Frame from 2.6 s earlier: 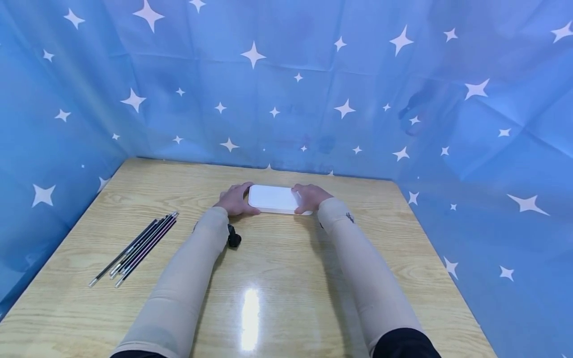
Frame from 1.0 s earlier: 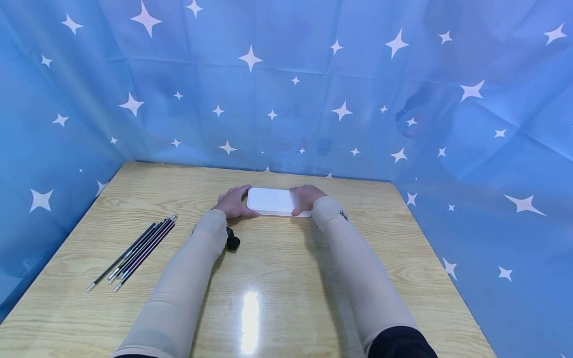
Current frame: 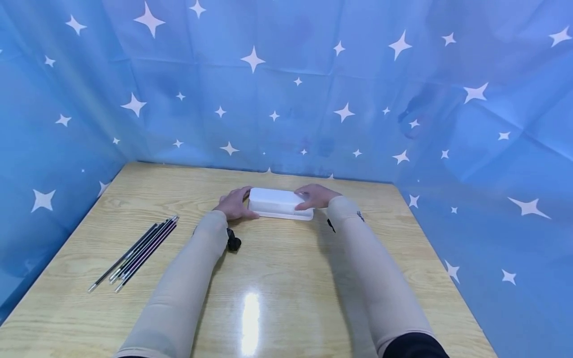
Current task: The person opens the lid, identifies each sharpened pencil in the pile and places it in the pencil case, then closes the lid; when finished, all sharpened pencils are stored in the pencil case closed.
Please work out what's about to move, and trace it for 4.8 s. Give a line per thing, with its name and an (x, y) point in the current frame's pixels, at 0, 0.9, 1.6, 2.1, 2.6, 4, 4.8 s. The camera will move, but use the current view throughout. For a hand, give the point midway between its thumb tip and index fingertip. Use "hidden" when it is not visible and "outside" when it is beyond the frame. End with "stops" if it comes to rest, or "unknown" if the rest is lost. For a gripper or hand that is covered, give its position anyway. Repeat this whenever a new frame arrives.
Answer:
left hand: (263, 201) (263, 202) (264, 202) (264, 202) (264, 202) (258, 200) (205, 204)
right hand: (301, 200) (314, 180) (320, 174) (321, 180) (319, 185) (312, 206) (312, 206)

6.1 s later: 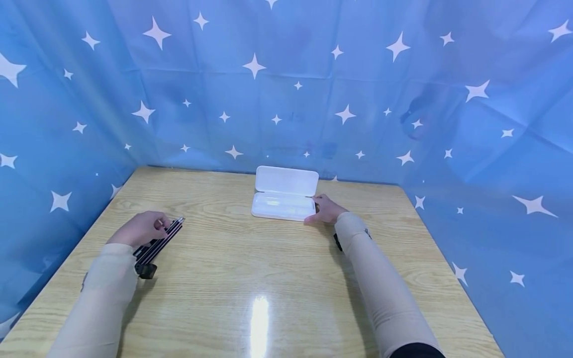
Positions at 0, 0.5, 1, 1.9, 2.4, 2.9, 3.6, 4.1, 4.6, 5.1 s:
red sharpened pencil: (154, 250) (154, 250) (157, 251) (158, 251) (159, 245) (158, 238) (166, 231) (183, 224) (199, 218) (211, 214)
left hand: (174, 233) (171, 237) (177, 241) (176, 241) (177, 238) (181, 230) (190, 221) (203, 217) (216, 214) (228, 209)

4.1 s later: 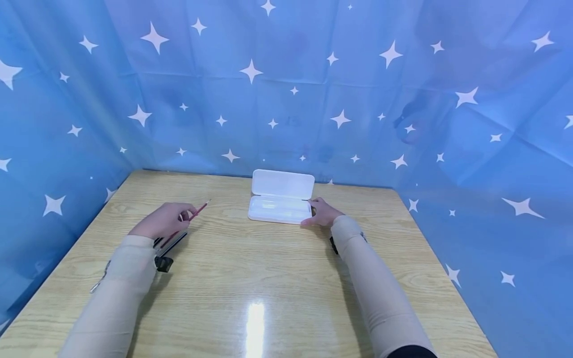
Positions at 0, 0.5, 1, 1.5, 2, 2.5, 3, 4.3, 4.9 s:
red sharpened pencil: (180, 227) (196, 221) (207, 216) (220, 212) (229, 209) (240, 206) (253, 203) (275, 205) (280, 206)
left hand: (199, 220) (213, 217) (224, 212) (236, 209) (244, 207) (255, 205) (266, 204) (288, 205) (293, 205)

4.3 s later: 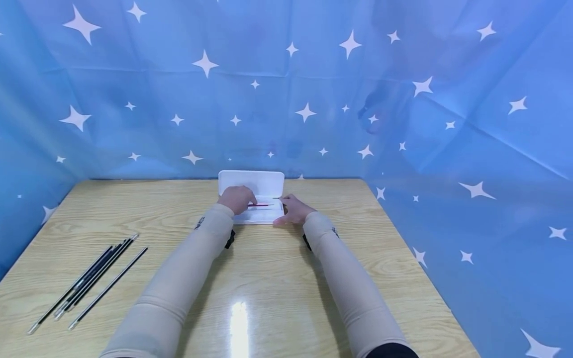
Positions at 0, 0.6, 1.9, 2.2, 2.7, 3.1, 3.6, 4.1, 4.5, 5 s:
left hand: (259, 205) (264, 204) (205, 207) (185, 215) (154, 223) (133, 231) (128, 241) (130, 243) (129, 242) (119, 243)

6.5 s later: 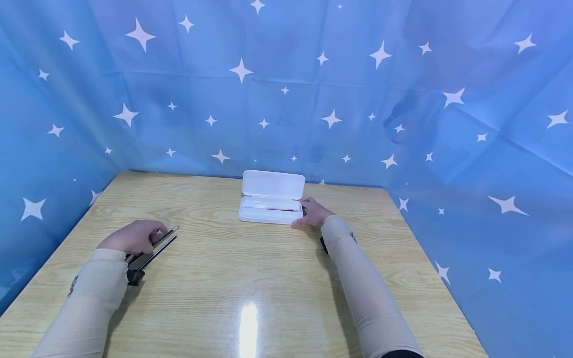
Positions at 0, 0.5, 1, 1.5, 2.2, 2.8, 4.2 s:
black sharpened pencil: (146, 251) (146, 241) (153, 231) (164, 221) (186, 209) (212, 203) (256, 197)
left hand: (163, 243) (166, 235) (177, 226) (185, 216) (204, 207) (226, 203) (272, 201)

